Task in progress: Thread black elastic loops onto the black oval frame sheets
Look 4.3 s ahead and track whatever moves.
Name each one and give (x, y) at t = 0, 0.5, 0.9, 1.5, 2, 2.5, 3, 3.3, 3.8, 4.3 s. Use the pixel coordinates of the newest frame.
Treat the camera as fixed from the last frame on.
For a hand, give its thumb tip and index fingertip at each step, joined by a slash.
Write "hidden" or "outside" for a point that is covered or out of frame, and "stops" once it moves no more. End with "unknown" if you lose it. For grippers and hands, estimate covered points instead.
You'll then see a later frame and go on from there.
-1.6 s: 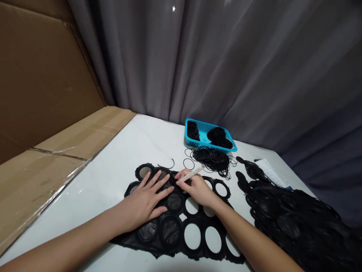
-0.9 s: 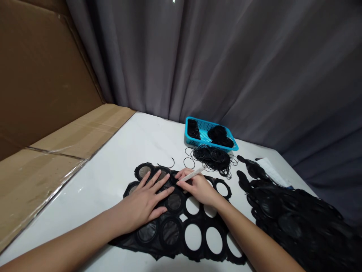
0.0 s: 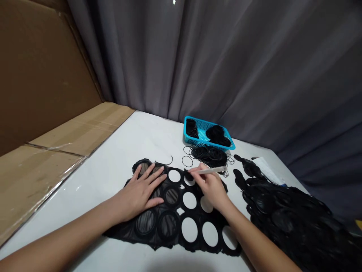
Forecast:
white craft knife: (208, 172) (189, 190) (188, 195) (207, 195) (188, 222) (185, 236) (199, 183) (164, 218) (161, 219) (172, 205)
bunch of black mesh cutouts: (188, 176) (187, 182) (185, 188) (183, 199) (180, 198) (177, 198) (174, 197) (169, 202) (160, 209) (151, 216)
left hand: (165, 200)/(168, 177) (157, 234)/(170, 210) (157, 231)/(171, 209) (154, 249)/(170, 228) outside/(169, 248) outside/(166, 248) outside/(163, 246) outside/(143, 249) outside/(144, 252) outside/(143, 249)
right hand: (194, 171)/(192, 175) (174, 198)/(181, 204) (172, 203)/(175, 208) (188, 197)/(185, 201) (171, 236)/(177, 244) (168, 243)/(165, 249) (181, 189)/(179, 195) (146, 232)/(147, 242) (145, 234)/(148, 243) (160, 208)/(158, 216)

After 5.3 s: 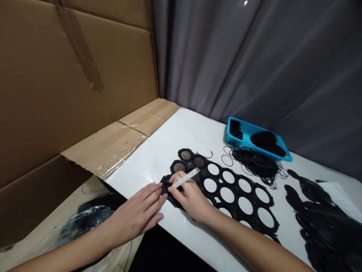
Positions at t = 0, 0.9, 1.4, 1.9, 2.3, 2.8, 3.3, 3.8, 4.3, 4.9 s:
white craft knife: (184, 179) (205, 159) (192, 160) (191, 160) (188, 169) (210, 138) (197, 147) (195, 150) (225, 134) (211, 153)
bunch of black mesh cutouts: hidden (183, 169) (175, 165) (175, 164) (176, 164) (195, 145) (182, 150) (182, 150) (210, 138) (196, 155)
left hand: (161, 213)/(168, 197) (160, 210)/(167, 200) (174, 185)/(178, 176) (173, 185)/(178, 177) (173, 185)/(179, 176) (179, 176)/(178, 175) (180, 172)/(184, 160) (180, 170)/(185, 159) (181, 170)/(183, 160) (187, 175)/(195, 165)
right hand: (171, 187)/(173, 190) (191, 162)/(190, 167) (180, 166)/(179, 169) (179, 167)/(180, 170) (178, 171)/(175, 173) (199, 141)/(200, 145) (186, 152)/(189, 156) (185, 154)/(185, 157) (213, 135)/(211, 140) (200, 157)/(201, 160)

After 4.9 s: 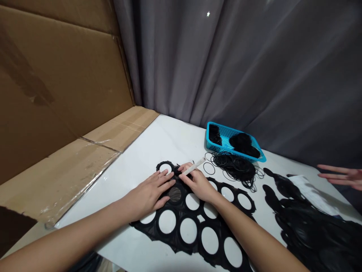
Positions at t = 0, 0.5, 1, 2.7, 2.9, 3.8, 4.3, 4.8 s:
white craft knife: (192, 168) (191, 173) (218, 161) outside outside (274, 204) (295, 185) (291, 229)
bunch of black mesh cutouts: (177, 172) (177, 173) (196, 169) (342, 231) hidden hidden hidden hidden
left hand: (168, 197)/(176, 183) (168, 199)/(176, 182) (169, 200)/(175, 179) (163, 198)/(172, 171) (166, 190)/(177, 167) (241, 239)/(253, 214) (243, 241)/(250, 215) (244, 251)/(257, 232)
right hand: (180, 174)/(183, 177) (179, 177)/(178, 181) (202, 163)/(203, 169) (353, 228)/(352, 234) outside (256, 200)/(257, 206) (286, 185)/(281, 186) (265, 225)/(264, 230)

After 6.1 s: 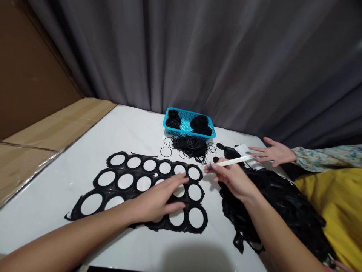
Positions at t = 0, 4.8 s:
small bunch of black elastic loops: (209, 168) (168, 201)
left hand: (183, 206)/(190, 180) (166, 211)/(178, 182)

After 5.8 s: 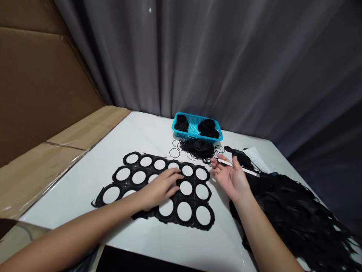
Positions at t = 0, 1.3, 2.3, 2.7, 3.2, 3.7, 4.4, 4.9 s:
white craft knife: (239, 167) (202, 172) (244, 162) (235, 164) (206, 189) (202, 197) (201, 198) (194, 211)
small bunch of black elastic loops: (214, 163) hidden (220, 159) (222, 164) hidden hidden hidden hidden
left hand: (178, 188)/(184, 180) (178, 194)/(186, 179) (176, 185)/(182, 172) (159, 174)/(161, 158) (175, 218)/(183, 197) (175, 220)/(183, 202) stops
right hand: (232, 155)/(220, 156) (189, 173)/(189, 176) (223, 155)/(230, 161) (233, 162)/(235, 163) (188, 190)/(192, 195) (187, 193)/(188, 197) (187, 194)/(187, 199) (186, 198)/(182, 200)

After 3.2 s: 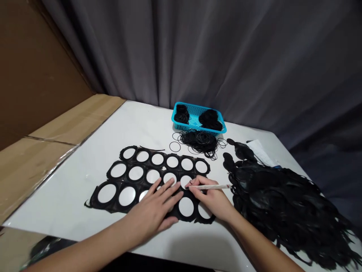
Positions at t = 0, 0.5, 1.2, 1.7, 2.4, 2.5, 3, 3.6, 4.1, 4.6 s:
white craft knife: (209, 187) (205, 194) (203, 196) (197, 209) (241, 169) (243, 174) (255, 170) (234, 188) (236, 228) (232, 230)
small bunch of black elastic loops: hidden hidden hidden hidden (215, 171) (218, 173) hidden hidden (224, 207) (227, 207)
left hand: (176, 217)/(184, 195) (177, 218)/(184, 200) (175, 219)/(185, 202) (175, 219)/(185, 203) (172, 224)/(183, 215) (176, 229)/(187, 223) outside/(237, 253) (176, 236)/(185, 219) (197, 246)/(204, 219) (195, 240)/(204, 221)
right hand: (190, 187)/(194, 193) (189, 191)/(190, 195) (188, 192)/(189, 197) (188, 196)/(183, 198) (220, 165)/(226, 167) (225, 167)/(228, 167) (253, 169)/(245, 155) (211, 185)/(212, 189) (212, 219)/(215, 226) (210, 221)/(211, 227)

